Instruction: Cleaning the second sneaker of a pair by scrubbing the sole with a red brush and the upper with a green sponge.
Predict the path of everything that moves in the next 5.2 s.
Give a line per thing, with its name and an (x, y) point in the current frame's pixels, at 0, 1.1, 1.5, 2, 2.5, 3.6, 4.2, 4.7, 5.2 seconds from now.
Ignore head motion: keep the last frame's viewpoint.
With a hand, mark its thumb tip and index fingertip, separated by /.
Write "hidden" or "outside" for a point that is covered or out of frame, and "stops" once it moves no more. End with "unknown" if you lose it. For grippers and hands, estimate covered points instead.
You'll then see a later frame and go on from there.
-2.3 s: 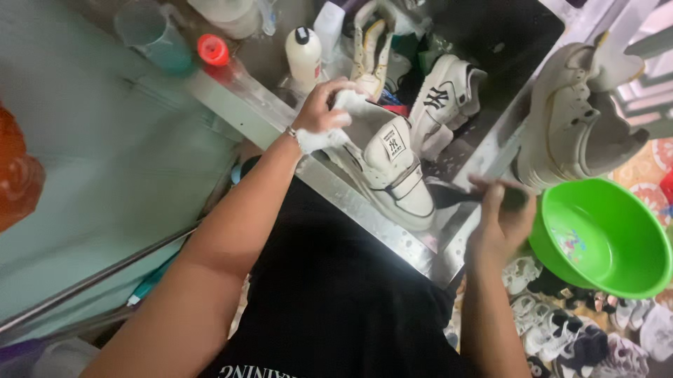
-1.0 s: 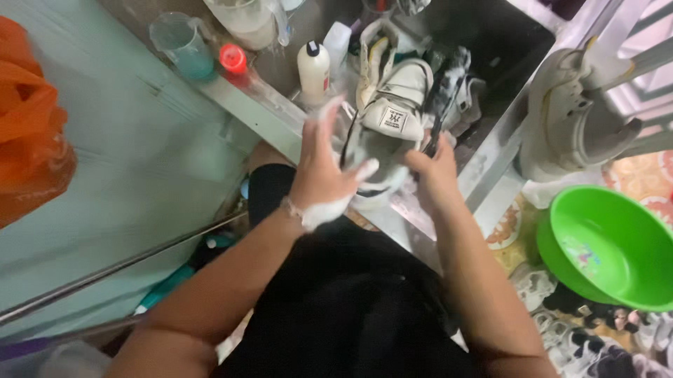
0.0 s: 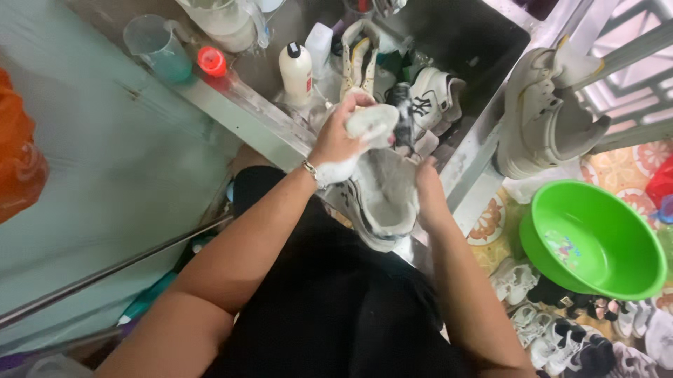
white sneaker with black trim and strap: (376, 189) (390, 197) (389, 198) (393, 196) (393, 180) (381, 169) (379, 173) (379, 173) (384, 166)
black scrub brush: (405, 124) (401, 127) (410, 122) (391, 137) hidden hidden hidden hidden hidden
left hand: (384, 130)/(374, 109) (414, 132)/(409, 115) (404, 145)/(402, 108) (402, 138)/(397, 115) (405, 199)/(408, 179) (414, 198)/(394, 188) (410, 204)/(385, 188) (406, 205)/(388, 186) (410, 210)/(392, 192)
right hand: (427, 171)/(409, 169) (418, 145)/(414, 143) (430, 134)/(425, 129) (405, 153)/(406, 140) (409, 181)/(413, 164) outside unknown

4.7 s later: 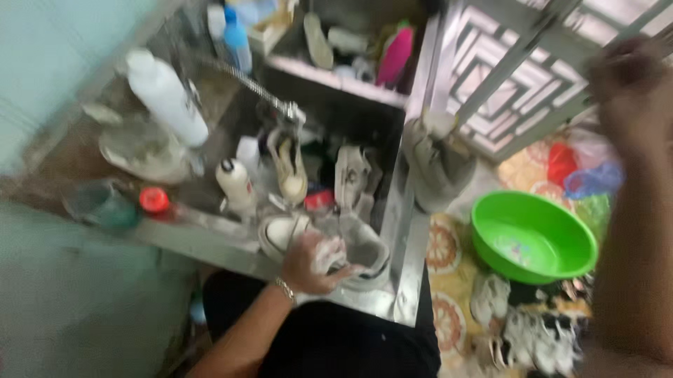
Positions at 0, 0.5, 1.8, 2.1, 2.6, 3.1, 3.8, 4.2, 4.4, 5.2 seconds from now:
white sneaker with black trim and strap: (328, 247) (330, 241) (300, 239) (320, 240) (325, 238) (316, 237) (322, 238) (320, 243) (320, 237) (318, 235)
black scrub brush: hidden hidden (378, 207) (373, 195) (319, 185) (297, 212) (315, 186) (306, 196) (318, 191) (366, 195)
left hand: (359, 268)/(339, 256) (361, 272)/(343, 260) (242, 191)/(257, 175) (265, 186)/(289, 181) (265, 182)/(293, 176) (254, 189)/(292, 187) (270, 196)/(293, 191) (265, 196)/(286, 196) (267, 197)/(302, 191) (298, 174)/(304, 188)
right hand: (596, 56)/(602, 64) (394, 219)/(398, 221) (398, 225)/(401, 229) (389, 229)/(391, 205) (338, 197)/(336, 187) (320, 212)/(325, 205) (331, 196)/(335, 194) (329, 206)/(330, 204) (336, 197)/(339, 195) (355, 218)/(377, 212)

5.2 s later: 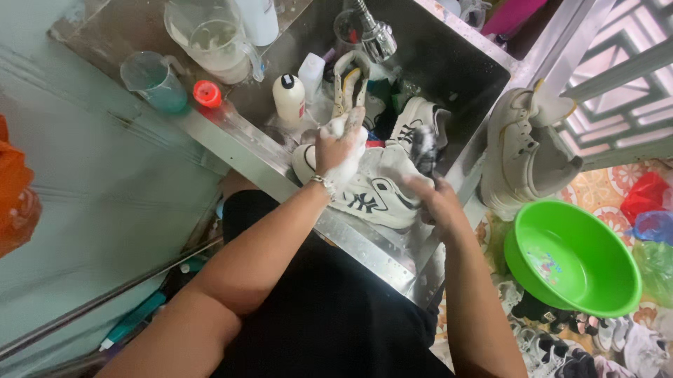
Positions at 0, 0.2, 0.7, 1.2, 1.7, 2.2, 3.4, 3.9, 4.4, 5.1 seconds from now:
white sneaker with black trim and strap: (363, 187) (367, 186) (377, 178) (372, 186) (376, 189) (373, 189) (371, 190) (369, 188) stops
black scrub brush: (425, 158) (425, 151) (458, 147) (467, 183) (392, 234) (381, 236) (394, 221) (381, 217) (386, 228) (376, 231)
left hand: (362, 114)/(362, 132) (364, 105)/(361, 113) (364, 176)/(359, 145) (372, 191)/(358, 176) (379, 212)/(359, 193) (372, 205)/(354, 184) (367, 200)/(355, 178) (369, 200)/(356, 176) (366, 199)/(355, 175) (369, 191)/(353, 168)
right hand: (406, 180)/(429, 180) (408, 196)/(430, 173) (424, 189)/(439, 172) (456, 221)/(461, 199) (394, 237)/(397, 226) (394, 248)/(393, 243) (403, 239)/(401, 229) (388, 236)/(389, 229) (399, 250)/(400, 244) (394, 258)/(395, 253)

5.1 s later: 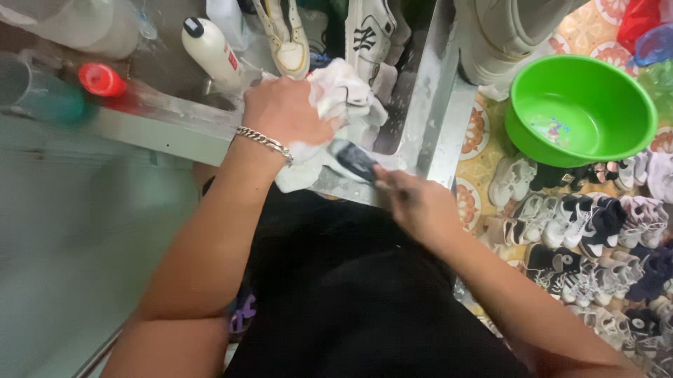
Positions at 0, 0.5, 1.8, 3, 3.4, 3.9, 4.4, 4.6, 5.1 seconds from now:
white sneaker with black trim and strap: (331, 121) (314, 115) (318, 143) (332, 169) (324, 159) (295, 126) (322, 21) outside outside
black scrub brush: (361, 165) (406, 127) (347, 79) (319, 89) (334, 103) (349, 116) (361, 127) stops
left hand: (335, 123)/(310, 105) (317, 89)/(296, 92) (251, 48)/(275, 51) (326, 51)/(333, 52) (301, 95)/(328, 77) (239, 105)/(250, 78) (265, 48)/(259, 16) (269, 18)/(260, 0) (212, 70)/(205, 50)
right hand: (390, 186)/(389, 181) (424, 164)/(427, 148) (367, 122)/(361, 101) (321, 57)/(323, 63) (389, 87)/(395, 83) (372, 121)/(364, 117) (314, 54)/(309, 48) (327, 6)/outside (309, 96)/(306, 93)

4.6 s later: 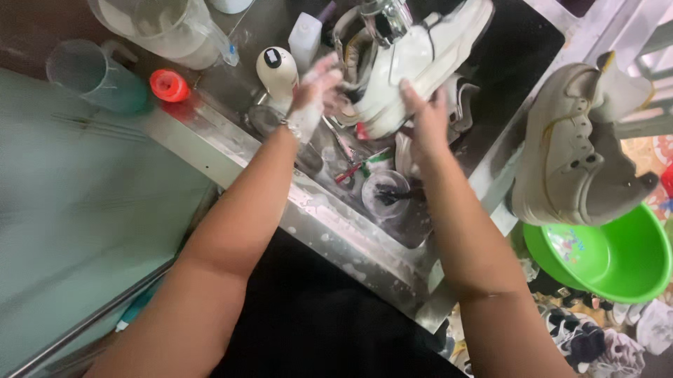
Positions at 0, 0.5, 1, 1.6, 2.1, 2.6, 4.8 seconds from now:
white sneaker with black trim and strap: (412, 68) (420, 48) stops
gray insole: hidden (322, 133) (322, 133) (360, 94) (328, 108) stops
gray insole: (276, 128) (276, 128) (276, 128) (276, 128) (276, 128) (274, 134) (414, 105)
left hand: (345, 75)/(343, 51) (273, 111)/(274, 90) (249, 132)/(258, 126) (250, 127)/(255, 123) stops
right hand: (404, 85)/(435, 77) (352, 142)/(350, 136) (358, 134)/(360, 130) (371, 124)/(374, 112) (347, 127)/(349, 111) (303, 138)/(306, 128) (380, 136)/(390, 106)

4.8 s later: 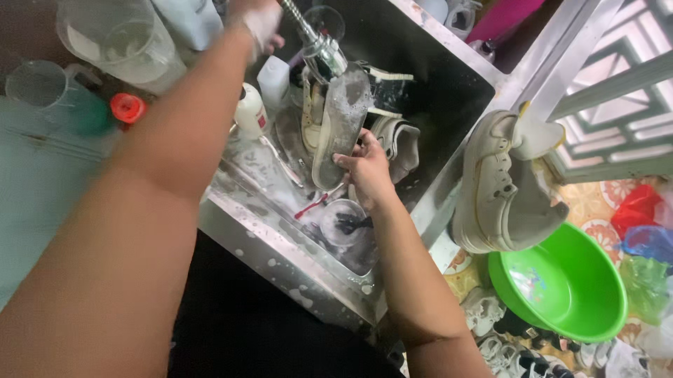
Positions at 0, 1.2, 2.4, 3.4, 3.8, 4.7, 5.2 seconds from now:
white sneaker with NY logo: (395, 147) (395, 147) (395, 147) (395, 147) (395, 147) (380, 160) (305, 141)
gray insole: (342, 126) (347, 112) (351, 120) (322, 160) (323, 165) (316, 194) (316, 194)
right hand: (336, 163)/(345, 137) (335, 142)/(336, 152) (347, 139)/(342, 157) (329, 169)/(325, 153) (329, 175)/(332, 153) (386, 154)/(394, 148) (327, 167)/(322, 158)

